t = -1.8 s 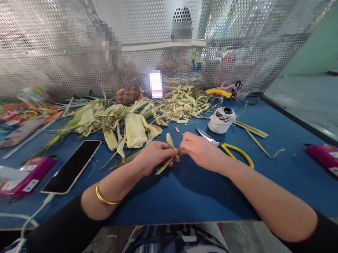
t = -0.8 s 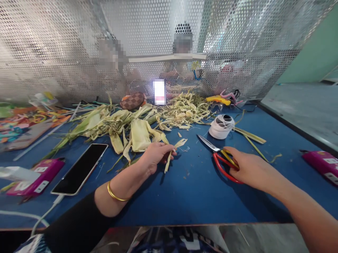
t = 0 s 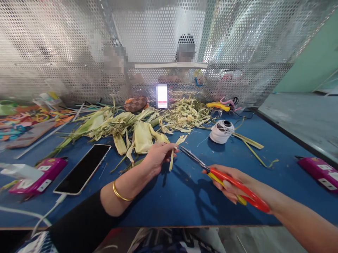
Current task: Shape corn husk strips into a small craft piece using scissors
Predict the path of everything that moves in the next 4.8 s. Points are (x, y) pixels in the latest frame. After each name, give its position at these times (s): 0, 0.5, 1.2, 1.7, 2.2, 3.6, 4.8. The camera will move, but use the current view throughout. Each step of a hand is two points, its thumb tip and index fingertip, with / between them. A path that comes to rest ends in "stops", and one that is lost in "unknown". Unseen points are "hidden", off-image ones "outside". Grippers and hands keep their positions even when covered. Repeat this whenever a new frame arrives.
red and yellow scissors: (219, 176) (210, 172) (205, 175) (212, 159) (201, 147) (209, 158) (206, 155)
small corn husk craft piece: (174, 149) (176, 152) (175, 153) (178, 153) (182, 151) (178, 146) (179, 144)
left hand: (177, 145)/(176, 149) (180, 149)/(178, 151) (179, 150)/(178, 152) (184, 147)/(182, 153) (188, 152)/(183, 152) (179, 145)/(179, 147) (177, 145)/(180, 144)
right hand: (219, 181)/(205, 178) (206, 171)/(197, 171) (193, 175)/(199, 180) (202, 163)/(200, 155) (188, 150)/(191, 141) (198, 163)/(192, 157) (195, 157)/(193, 151)

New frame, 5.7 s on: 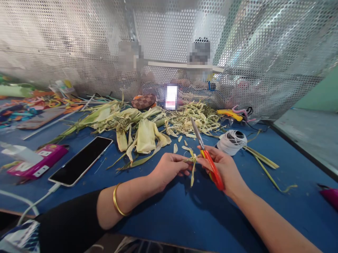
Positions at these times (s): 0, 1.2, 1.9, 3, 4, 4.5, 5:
red and yellow scissors: (208, 157) (213, 170) (218, 165) hidden (217, 173) (216, 173) (215, 167)
small corn husk craft piece: (193, 161) (184, 159) (187, 154) (176, 141) stops
left hand: (188, 168)/(196, 166) (183, 155)/(187, 158) (189, 152)/(188, 153) (179, 140)/(176, 140) (177, 139)/(175, 140) stops
right hand: (196, 160)/(198, 148) (204, 177)/(201, 161) (206, 166)/(205, 154) unknown

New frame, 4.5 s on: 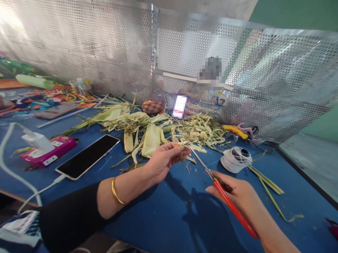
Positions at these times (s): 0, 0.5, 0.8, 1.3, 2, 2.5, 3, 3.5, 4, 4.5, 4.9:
red and yellow scissors: (220, 188) (217, 182) (211, 192) (226, 196) (206, 163) (212, 164) stops
small corn husk craft piece: (183, 149) (181, 150) (178, 146) (173, 139) (181, 148) (185, 158) (188, 161) (188, 162) (187, 162) (188, 158) (187, 156)
left hand: (184, 148)/(183, 147) (184, 147)/(181, 147) (179, 143)/(178, 143) (171, 135)/(171, 137) (183, 148)/(180, 148) (189, 154)/(186, 158) (192, 156)/(186, 164) (192, 165)/(187, 168) (191, 164)/(186, 166) (190, 148)/(188, 160) (192, 157)/(189, 159)
right hand: (206, 185)/(205, 176) (212, 181)/(212, 171) (211, 198)/(199, 184) (221, 199)/(206, 186) (207, 166)/(204, 159) (185, 166)/(184, 167) (190, 168)/(190, 174) (191, 173)/(191, 177) (187, 172)/(188, 176) (188, 168)/(187, 172) (188, 166)/(185, 168)

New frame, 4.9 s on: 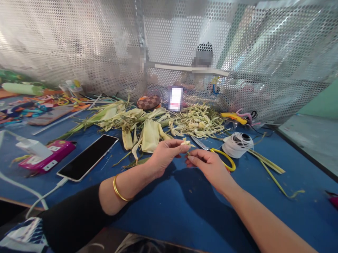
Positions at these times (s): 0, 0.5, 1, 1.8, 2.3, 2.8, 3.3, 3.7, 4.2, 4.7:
red and yellow scissors: (212, 151) (209, 153) (204, 153) (201, 160) (207, 153) (208, 152) (202, 154) (200, 156) (200, 156) (205, 151)
small corn husk craft piece: (186, 147) (184, 143) (175, 134) (173, 131) (174, 135) (178, 135) (172, 129) (171, 128) (171, 128) (177, 135)
left hand: (191, 147)/(189, 149) (185, 138)/(186, 142) (175, 130)/(174, 131) (175, 132)/(174, 131) (176, 131)/(173, 131) (181, 135)/(177, 133) (172, 131)/(171, 131) (172, 134)/(171, 135) (172, 134)/(171, 136) unknown
right hand: (189, 156)/(186, 158) (220, 163)/(213, 151) (204, 156)/(195, 145) (191, 161)/(188, 157) (199, 152)/(194, 149) (198, 153)/(197, 145) (200, 158)/(199, 143) (198, 159)/(199, 143) (198, 160)/(197, 145) (202, 155)/(201, 143)

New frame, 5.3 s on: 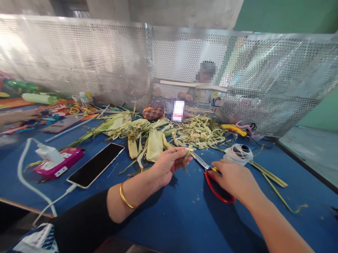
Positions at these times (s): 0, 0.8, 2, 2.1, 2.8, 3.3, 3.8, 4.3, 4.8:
small corn husk craft piece: (189, 154) (195, 171) (195, 164) (194, 163) (189, 159) (188, 159) (190, 160) stops
left hand: (187, 152)/(186, 151) (204, 168)/(198, 167) (196, 157)/(192, 161) (197, 162)/(191, 163) (198, 162)/(191, 164) (200, 164)/(191, 168) (201, 165)/(191, 169) (199, 166)/(193, 169) (198, 163)/(191, 170)
right hand: (210, 169)/(210, 167) (200, 165)/(200, 170) (193, 170)/(194, 176) (193, 171)/(192, 175) (196, 167)/(196, 172) (196, 170)/(196, 175) (198, 169)/(198, 174) (196, 169)/(198, 167) (194, 171)/(196, 172)

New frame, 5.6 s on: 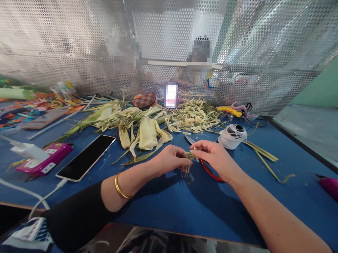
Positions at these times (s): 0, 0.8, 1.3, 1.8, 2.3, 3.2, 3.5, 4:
small corn husk craft piece: (189, 159) (190, 166) hidden hidden hidden hidden hidden hidden
wide pale corn husk leaf: (148, 134) (148, 134) (148, 134) (148, 134) (147, 128) (182, 143) (178, 137) (190, 144)
left hand: (199, 164)/(190, 167) (180, 141)/(182, 148) (181, 144)/(182, 149) (150, 121)/(146, 126) (144, 126)/(143, 127) (184, 144)/(181, 141) (177, 136)/(176, 140) (191, 149)/(189, 139)
right hand: (191, 151)/(191, 152) (197, 151)/(198, 153) (196, 154)/(196, 153) (201, 156)/(200, 156) (201, 155)/(200, 156) (185, 153)/(187, 156) (189, 152)/(191, 150) (199, 143)/(200, 134)

